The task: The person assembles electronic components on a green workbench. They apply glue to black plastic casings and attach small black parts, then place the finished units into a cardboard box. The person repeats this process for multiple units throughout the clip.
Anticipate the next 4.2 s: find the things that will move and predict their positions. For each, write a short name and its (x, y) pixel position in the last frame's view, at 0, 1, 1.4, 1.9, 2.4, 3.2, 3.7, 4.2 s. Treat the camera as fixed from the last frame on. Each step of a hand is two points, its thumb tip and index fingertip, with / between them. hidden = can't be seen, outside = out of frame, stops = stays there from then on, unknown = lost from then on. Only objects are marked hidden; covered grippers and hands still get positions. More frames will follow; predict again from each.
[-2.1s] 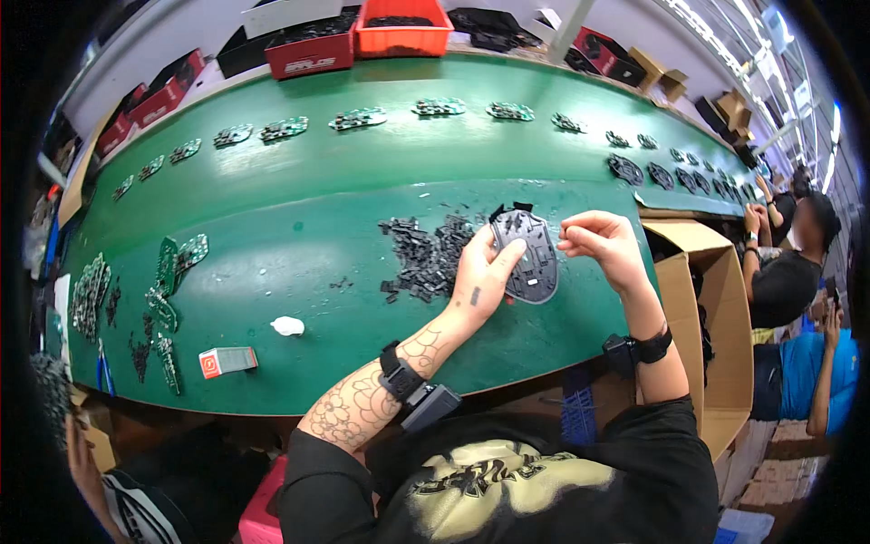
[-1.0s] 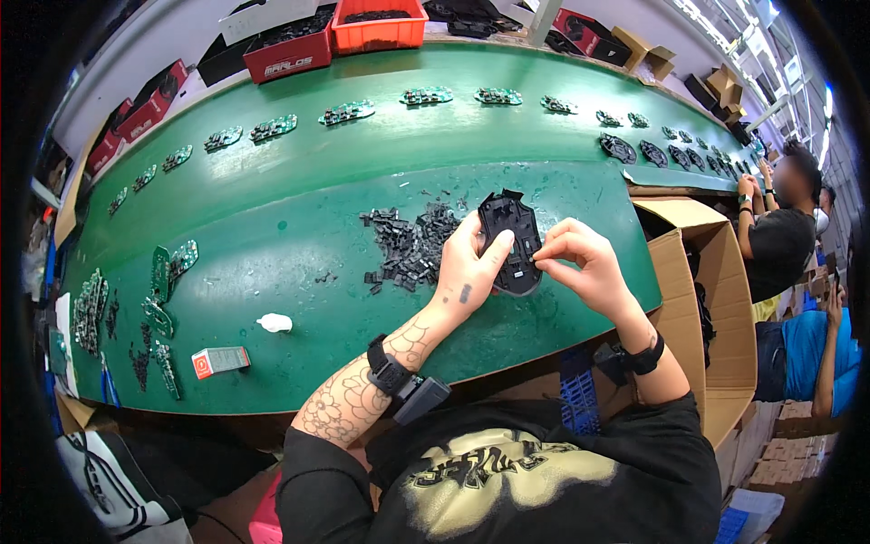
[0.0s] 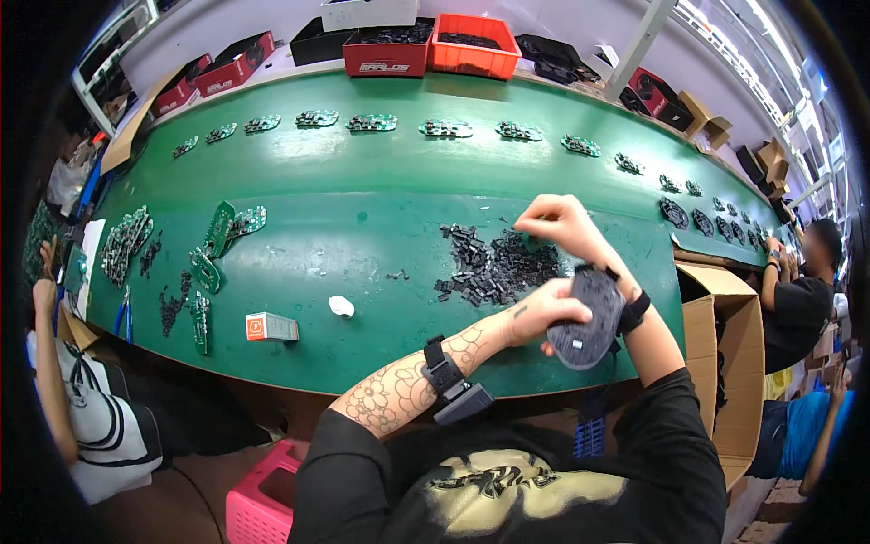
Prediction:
black plastic mouse casing: (586, 318) (564, 271) (558, 270) (570, 254) (619, 202) (671, 216) stops
left hand: (589, 314)/(598, 314) (564, 272)/(570, 260) (568, 274)/(566, 246) (566, 278)/(552, 248) (549, 286)/(542, 251) (543, 335)/(555, 335) stops
right hand: (520, 228)/(522, 226) (612, 253)/(610, 246) (587, 271)/(586, 265) (590, 243)/(577, 234) (629, 194)/(648, 194) (714, 377)/(733, 371) (693, 382)/(704, 381) (694, 376)/(700, 383)

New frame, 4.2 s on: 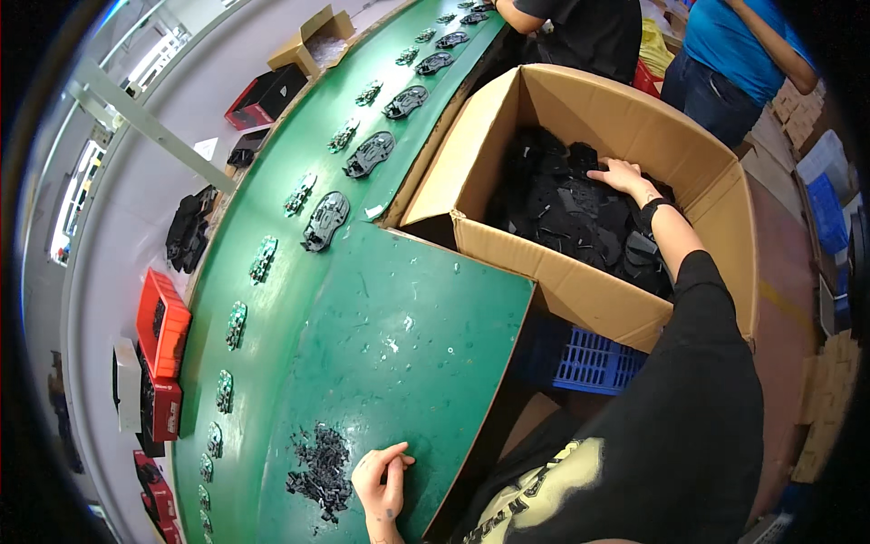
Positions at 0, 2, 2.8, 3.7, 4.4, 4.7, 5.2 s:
black plastic mouse casing: hidden hidden hidden (522, 349) (495, 528) (452, 483) (435, 490)
black plastic mouse casing: hidden hidden hidden (602, 371) (533, 506) (502, 498) (482, 510)
left hand: (397, 457)/(403, 446) (395, 454)/(403, 444) (434, 462)/(428, 442) unknown
right hand: (593, 173)/(606, 162) (571, 214)/(576, 187) (594, 181)/(594, 177) (540, 320)/(503, 301) (478, 518)/(464, 504) (438, 470)/(422, 459) (416, 478)/(403, 460)

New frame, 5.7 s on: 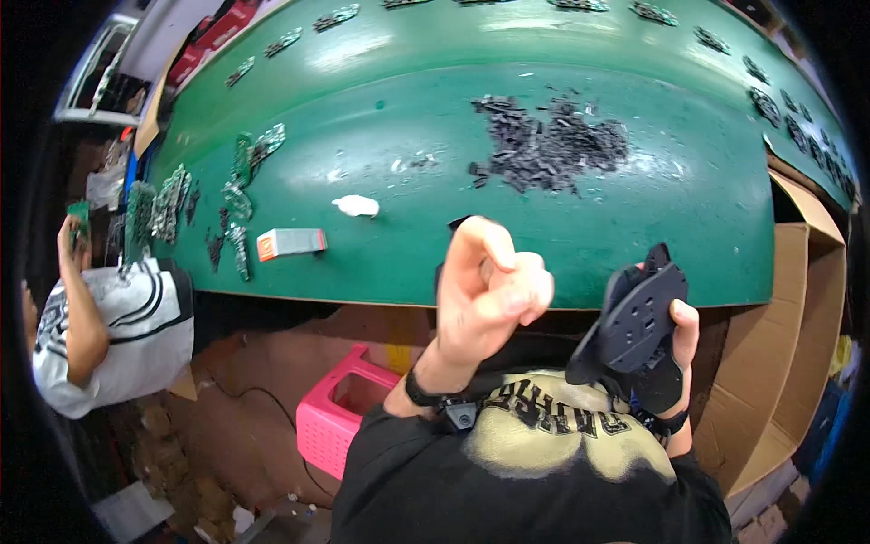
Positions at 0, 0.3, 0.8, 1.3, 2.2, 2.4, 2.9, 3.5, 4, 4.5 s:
black plastic mouse casing: hidden (557, 337) (535, 298) (542, 271) (534, 251) stops
black plastic mouse casing: hidden (592, 289) (575, 293) (664, 270) (631, 275) (629, 271) (624, 255) (600, 250) stops
black plastic mouse casing: (642, 318) (621, 314) (626, 310) (702, 291) (709, 277) (734, 280) (715, 219) (677, 242) (655, 258) (648, 241)
black plastic mouse casing: hidden (652, 261) (649, 259) (740, 256) (738, 243) (769, 250) (734, 210) (751, 260) (720, 248) (713, 243)
black plastic mouse casing: (655, 382) (643, 385) (658, 384) (690, 356) (708, 359) (742, 360) (755, 348) (768, 336) (765, 290) (751, 265)
left hand: (522, 296)/(495, 258) (580, 360)/(591, 276) (557, 311)/(546, 236) (557, 338)/(576, 295) (604, 298)/(633, 276) (600, 310)/(637, 302) (604, 312)/(643, 299) (659, 315)/(690, 284) (643, 304)/(652, 292) (645, 314)/(681, 295)
right hand: (679, 297)/(636, 261) (657, 307)/(632, 276) (663, 301)/(639, 271) (736, 300)/(719, 255) (747, 279)/(724, 250) (766, 273)/(759, 255) (705, 243)/(727, 229) (768, 274)/(766, 261) (774, 217)/(778, 199) (703, 252)/(734, 216)

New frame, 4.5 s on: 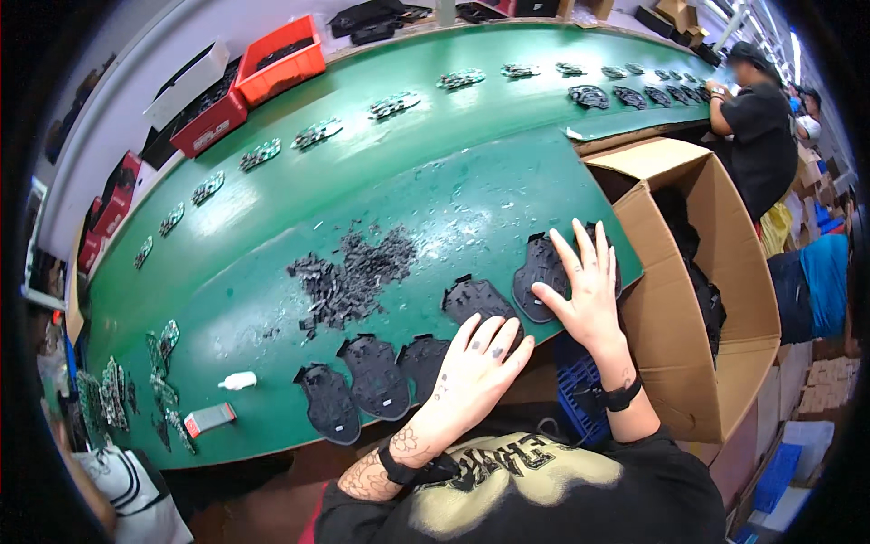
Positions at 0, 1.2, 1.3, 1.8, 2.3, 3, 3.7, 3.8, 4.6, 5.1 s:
black plastic mouse casing: (480, 309) (465, 299) stops
black plastic mouse casing: (598, 265) (578, 246) stops
small white glue bottle: (238, 381) (353, 429) (346, 422) (352, 427) (354, 430) (376, 412) (399, 405) (399, 402) (461, 374) (481, 346)
left hand: (508, 370)/(531, 338) (381, 433)/(360, 407) (378, 429)/(352, 395) (347, 445)/(361, 453) (358, 435)/(363, 440) (421, 463)/(414, 437) (421, 441)/(407, 410) (428, 445)/(414, 412) (472, 429)/(450, 378) (484, 429)/(476, 380)
right hand: (542, 286)/(558, 236) (363, 420)/(351, 419) (353, 419)/(341, 417) (386, 439)/(384, 408) (380, 442)/(356, 418) (424, 412)/(421, 391) (429, 408)/(422, 390) (440, 406)/(443, 380) (481, 381)/(485, 358) (536, 349)/(537, 318)

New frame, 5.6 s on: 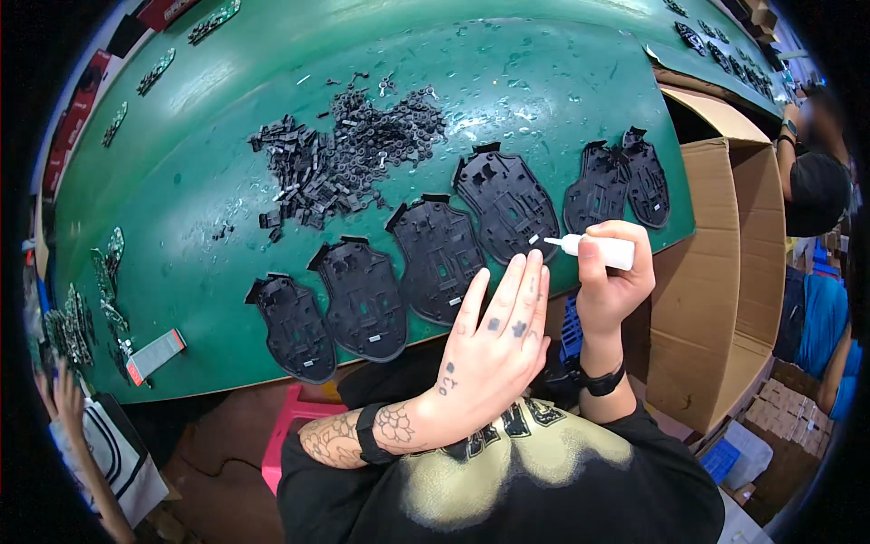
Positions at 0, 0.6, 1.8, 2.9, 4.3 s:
small white glue bottle: (598, 250) (587, 249) (634, 247) (690, 216) (191, 291)
left hand: (540, 341)/(541, 276) (532, 342)/(533, 279) (573, 325)/(591, 268) (567, 322)/(588, 270) (208, 281)/(195, 268)
right hand: (577, 236)/(596, 230) (563, 235)/(580, 231) (619, 220)/(633, 234) (691, 189)/(688, 213) (469, 103)/(465, 98)

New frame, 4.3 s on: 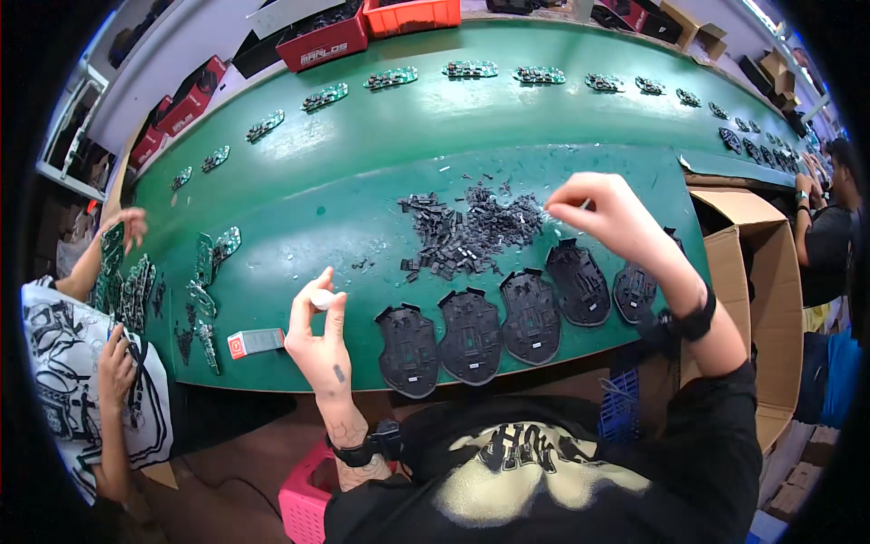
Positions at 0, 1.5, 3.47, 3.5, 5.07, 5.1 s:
black plastic mouse casing: (406, 350) (419, 346) (428, 347) (429, 347) (440, 315) (444, 312)
small white glue bottle: (322, 298) (321, 320) stops
left hand: (341, 295)/(330, 282) (407, 326)/(381, 294) (419, 329)/(399, 295) (419, 329)/(399, 295) (428, 312)/(394, 272) (432, 310)/(396, 270)
right hand: (558, 210)/(555, 206) (508, 354)/(498, 347) (505, 246)/(506, 240) (506, 247)/(506, 241) (478, 283)/(477, 274) (478, 297)/(476, 288)

